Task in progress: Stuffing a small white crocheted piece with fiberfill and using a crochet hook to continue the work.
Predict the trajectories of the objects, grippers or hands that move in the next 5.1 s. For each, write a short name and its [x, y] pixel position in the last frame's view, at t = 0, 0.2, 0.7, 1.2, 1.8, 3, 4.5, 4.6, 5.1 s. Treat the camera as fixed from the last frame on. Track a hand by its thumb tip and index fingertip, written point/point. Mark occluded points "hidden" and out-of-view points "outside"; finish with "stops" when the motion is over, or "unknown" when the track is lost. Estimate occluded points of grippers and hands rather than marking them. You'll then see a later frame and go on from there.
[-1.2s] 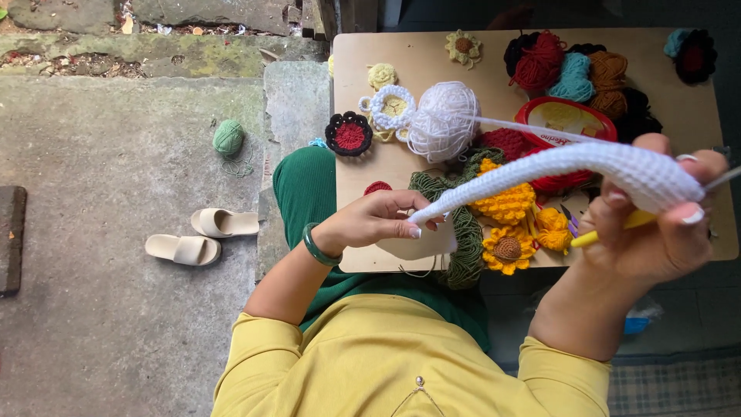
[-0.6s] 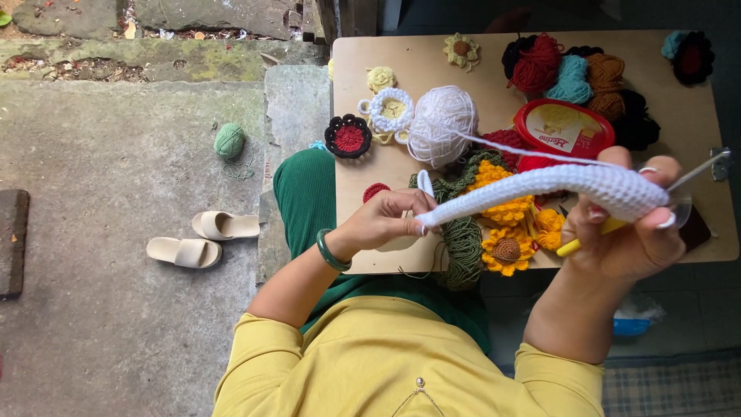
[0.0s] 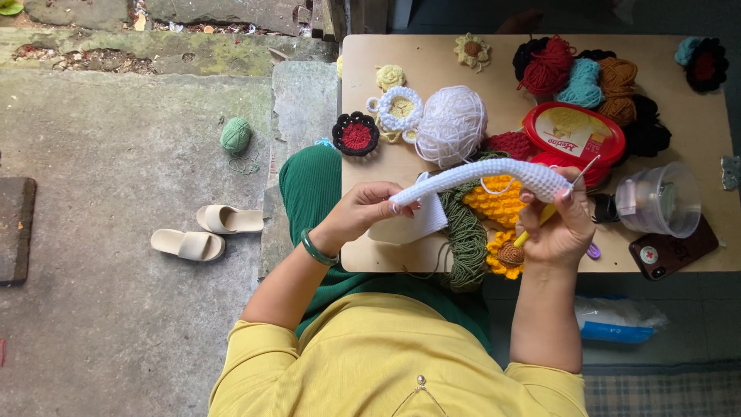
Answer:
white crocheted piece with long tube: [438, 184] [414, 187] [395, 190] [426, 206] [435, 212] [393, 214] stops
yellow-handled crochet hook: [546, 213] [534, 206] [490, 198] [479, 218] hidden [481, 175] [485, 167] [484, 169] [486, 182]
left hand: [404, 207]/[412, 205] [390, 193]/[403, 200] [379, 177]/[376, 170] [380, 171]/[394, 169] [425, 184]/[392, 151] [448, 151]/[455, 137] [437, 168]/[450, 164] [433, 158]/[448, 155] [422, 149]/[438, 151]
right hand: [567, 193]/[563, 175] [545, 184]/[538, 164] [496, 174]/[487, 158] [489, 200]/[493, 186] [473, 189]/[476, 178] [479, 163]/[486, 142] [489, 163]/[500, 141] [479, 173]/[494, 144] [487, 182]/[484, 167]

